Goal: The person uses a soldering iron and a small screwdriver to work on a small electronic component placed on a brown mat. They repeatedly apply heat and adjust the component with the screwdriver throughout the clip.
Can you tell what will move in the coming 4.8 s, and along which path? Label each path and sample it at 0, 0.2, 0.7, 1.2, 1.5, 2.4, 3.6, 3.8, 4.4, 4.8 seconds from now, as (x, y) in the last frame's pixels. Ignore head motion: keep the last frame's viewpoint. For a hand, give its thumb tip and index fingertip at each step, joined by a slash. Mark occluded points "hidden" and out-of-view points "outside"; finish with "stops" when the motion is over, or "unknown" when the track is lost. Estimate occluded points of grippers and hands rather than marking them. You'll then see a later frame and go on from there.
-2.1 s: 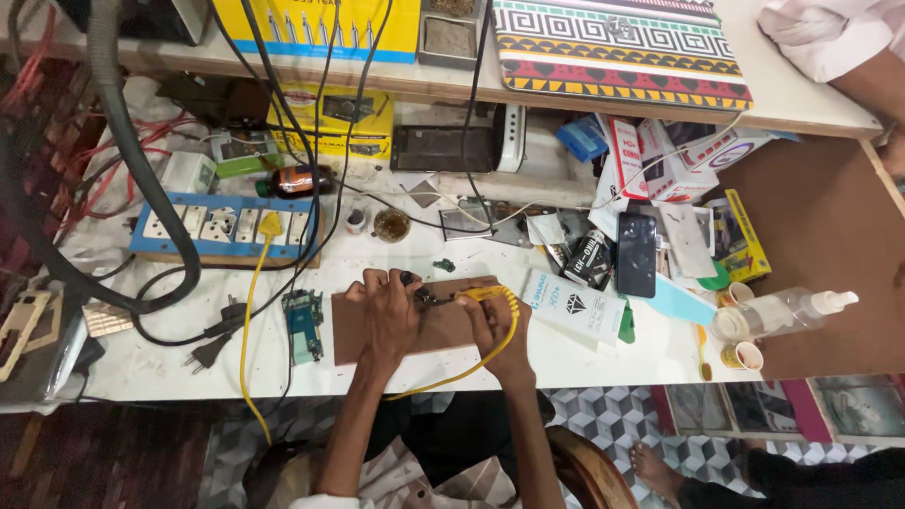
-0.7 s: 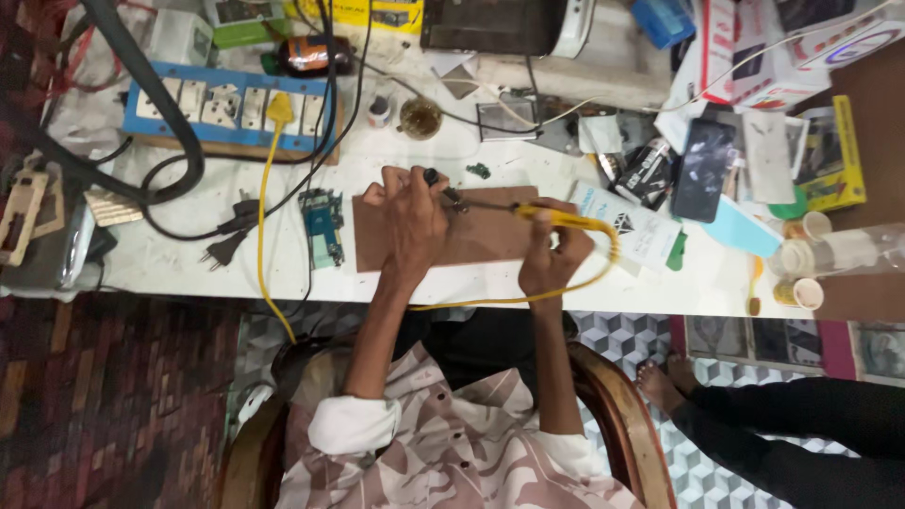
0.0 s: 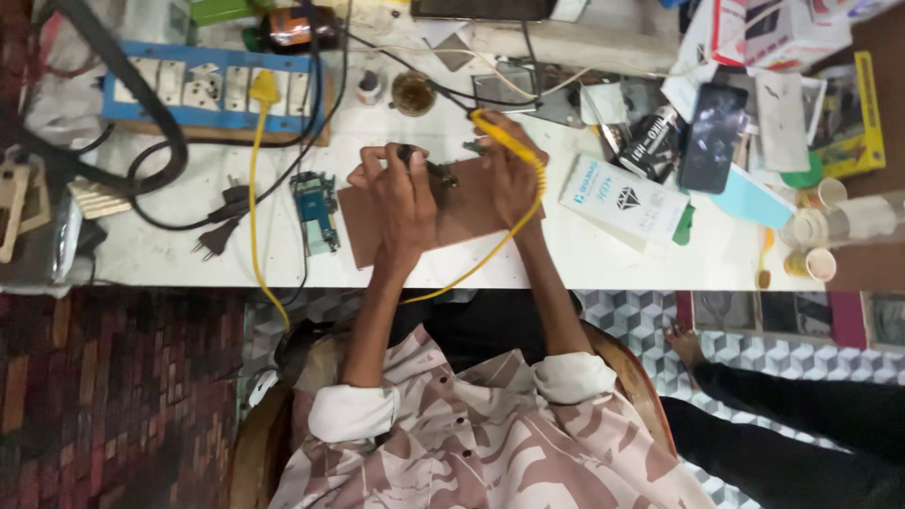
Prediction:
yellow soldering iron: (495, 131) (478, 129) (467, 134) (471, 127) (470, 126) (488, 139) (481, 167) (557, 265) (585, 211) (575, 187)
black and green screwdriver: (419, 161) (422, 157) (415, 158) (385, 190) (591, 258) (379, 155) (378, 158) (375, 161) (399, 141) (406, 154)
left hand: (422, 157)/(421, 152) (421, 153)/(418, 149) (416, 157)/(412, 152) (324, 221)/(350, 200) (529, 262)/(541, 253) (353, 163)/(370, 154) (357, 170)/(337, 144) (350, 164)/(365, 156) (380, 134)/(393, 138) (397, 138)/(404, 143)
right hand: (489, 137)/(482, 125) (477, 139)/(469, 118) (468, 141)/(454, 124) (473, 140)/(460, 122) (473, 145)/(467, 121) (482, 140)/(484, 119) (479, 178)/(487, 156) (546, 257)/(560, 243) (613, 214)/(588, 207) (592, 188)/(582, 174)

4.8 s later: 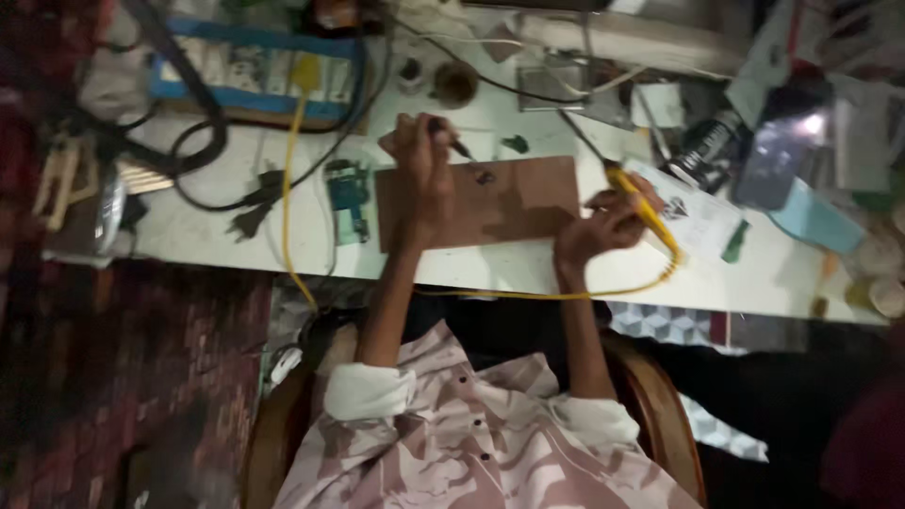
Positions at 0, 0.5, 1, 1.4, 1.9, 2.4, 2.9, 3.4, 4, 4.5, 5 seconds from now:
yellow soldering iron: (626, 188) (603, 170) (609, 166) (598, 177) (603, 196) (597, 198) (598, 196) (601, 193) (601, 189) (597, 184) (586, 182)
black and green screwdriver: (451, 140) (452, 168) (444, 160) (474, 146) (457, 151) (468, 152) stops
small electronic component: (484, 177) (482, 199) (485, 193) (491, 192) (479, 196) (477, 192) stops
left hand: (444, 123)/(448, 127) (431, 146)/(451, 148) (429, 149)/(445, 156) (459, 129)/(472, 139) (442, 130)/(457, 140) (457, 136)/(471, 143) (450, 131)/(466, 140) (446, 137)/(464, 143) (444, 134)/(461, 136) (448, 134)/(468, 138) (453, 132)/(469, 141)
right hand: (646, 191)/(636, 174) (620, 179)/(610, 159) (624, 183)/(612, 162) (618, 197)/(604, 173) (654, 200)/(618, 191) (647, 199)/(610, 194) (648, 200)/(616, 189) (651, 197)/(617, 191) (652, 195)/(618, 184) (643, 186)/(613, 177) (620, 172)/(591, 176)

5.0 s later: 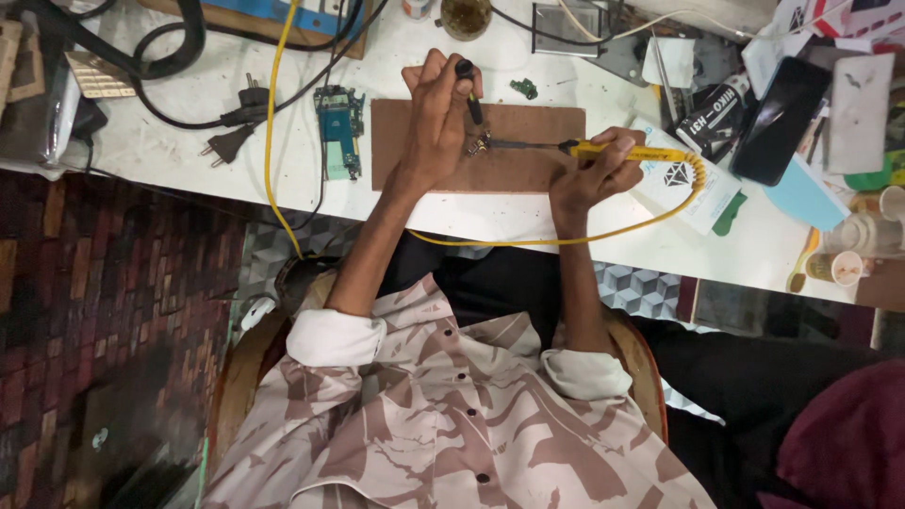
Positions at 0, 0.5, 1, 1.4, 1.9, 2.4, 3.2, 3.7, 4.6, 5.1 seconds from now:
yellow soldering iron: (591, 148) (535, 112) (523, 94) (534, 115) (508, 143) (522, 140) (540, 128) (531, 131) (546, 127) (547, 133)
right hand: (627, 140)/(597, 143) (526, 128)/(524, 115) (502, 105)/(516, 109) (512, 127)/(521, 114) (511, 150)/(523, 130) (496, 140)/(541, 113) (512, 122)/(548, 96) (505, 141)/(541, 147) (510, 132)/(554, 141) (515, 135)/(554, 168)

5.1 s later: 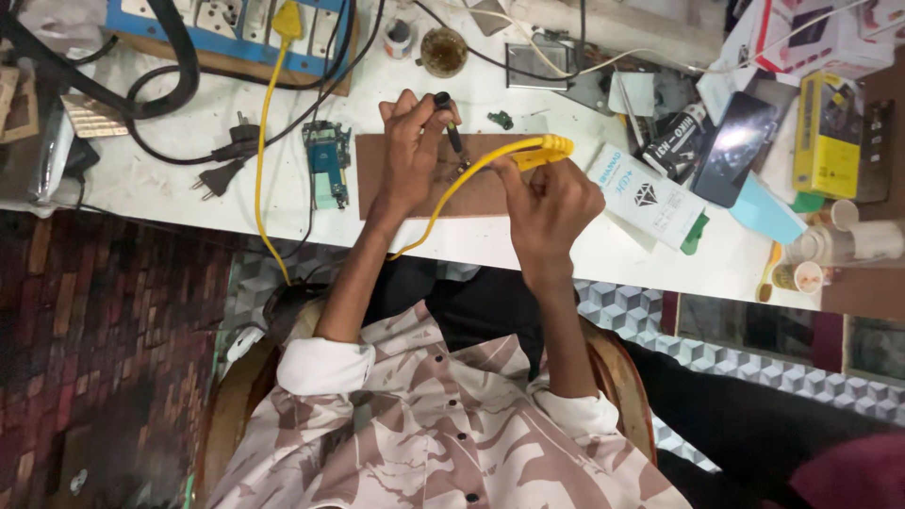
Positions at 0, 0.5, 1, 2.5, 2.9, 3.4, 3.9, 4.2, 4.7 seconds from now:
yellow soldering iron: (523, 158) (533, 185) (573, 206) (533, 116) (551, 122) (538, 130) (555, 126) (533, 109) (513, 91)
black and green screwdriver: (451, 130) (452, 134) (453, 133) (434, 114) (430, 124) (413, 133) (422, 130) (422, 136) (429, 137)
left hand: (451, 111)/(455, 125) (449, 115)/(454, 125) (447, 111)/(453, 122) (422, 98)/(431, 100) (430, 107)/(445, 114) (398, 113)/(413, 124) (406, 114)/(420, 128) (406, 117)/(422, 127) (418, 115)/(430, 125)
right hand: (494, 161)/(532, 190) (516, 172)/(523, 174) (581, 194)/(575, 193) (533, 119)/(541, 109) (565, 126)/(565, 118) (545, 127)/(547, 119) (561, 130)/(561, 123) (531, 108)/(542, 94) (507, 94)/(511, 74)

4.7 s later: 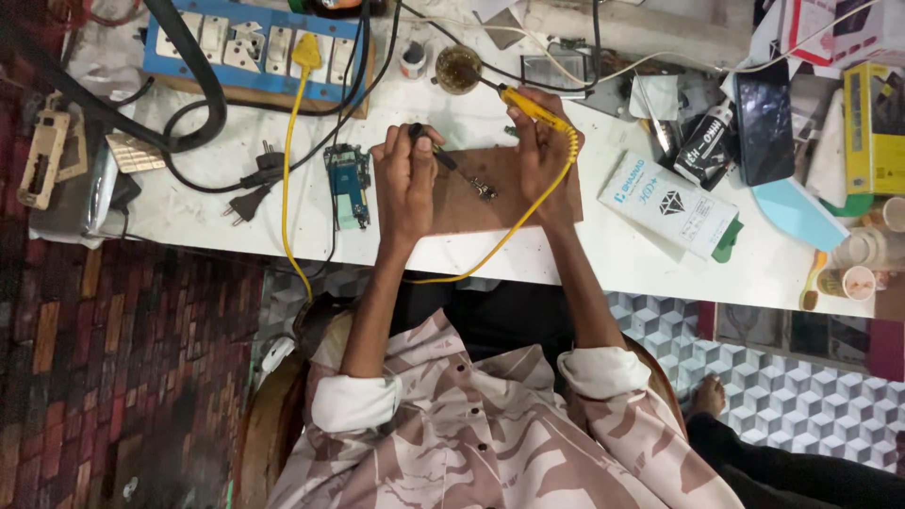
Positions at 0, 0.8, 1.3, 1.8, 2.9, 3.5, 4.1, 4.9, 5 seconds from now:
yellow soldering iron: (523, 103) (560, 114) (564, 143) (597, 166) (583, 162) (563, 155) (600, 160) (599, 169) (603, 170)
black and green screwdriver: (440, 154) (463, 166) (450, 152) (456, 154) (453, 158) (453, 153) (444, 147) (453, 165) (429, 157)
small electronic component: (485, 188) (485, 190) (480, 175) (480, 178) (478, 179) (482, 172) (484, 174) (474, 178) (472, 174)
left hand: (428, 134)/(441, 142) (447, 148)/(463, 152) (435, 142)/(448, 143) (439, 134)/(444, 143) (438, 146)/(447, 147) (442, 146)/(454, 146) (431, 136)/(443, 140) (440, 157)/(453, 160) (417, 145)/(430, 148)
right hand: (518, 106)/(521, 86) (560, 123)/(569, 104) (576, 158)/(569, 136) (631, 169)/(605, 151) (610, 162)/(589, 152) (573, 154)/(557, 146) (640, 166)/(611, 149) (639, 176)/(606, 161) (642, 173)/(611, 155)

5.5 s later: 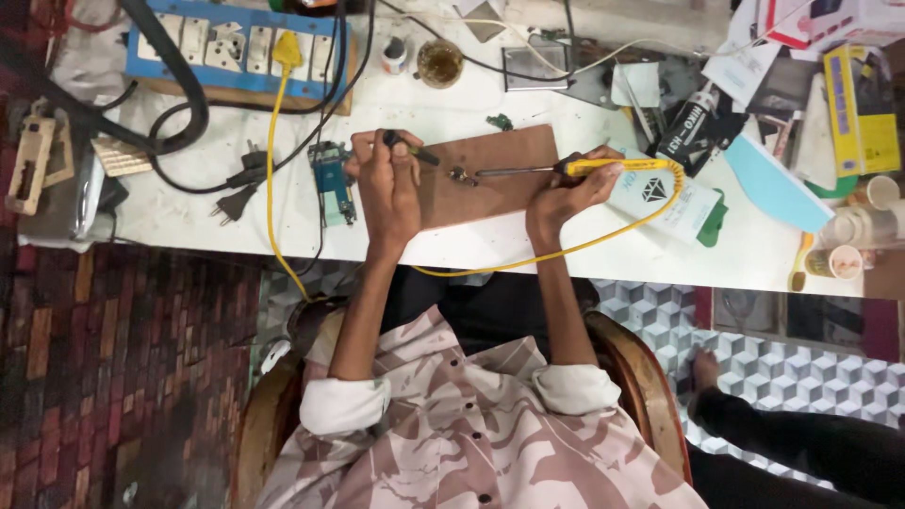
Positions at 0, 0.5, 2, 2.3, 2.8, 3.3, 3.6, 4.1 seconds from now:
yellow soldering iron: (583, 167) (589, 141) (516, 116) (515, 122) (516, 137) (623, 212) (608, 192) (599, 188)
black and green screwdriver: (417, 153) (414, 157) (418, 154) (430, 159) (428, 159) (433, 157) (436, 166) (442, 170)
small electronic component: (461, 175) (474, 194) (474, 194) (474, 194) (474, 194) (474, 194) (474, 194) (476, 202)
left hand: (402, 141)/(414, 145) (394, 144)/(412, 148) (402, 128)/(422, 139) (410, 142)/(425, 154) (405, 140)/(425, 153) (408, 140)/(431, 150) (417, 146)/(439, 155) (425, 150)/(445, 159)
right hand: (627, 170)/(593, 161) (612, 137)/(591, 131) (509, 116)/(509, 93) (513, 130)/(512, 108) (515, 146)/(515, 123) (669, 217)/(633, 205) (649, 179)/(613, 185) (635, 180)/(612, 176)

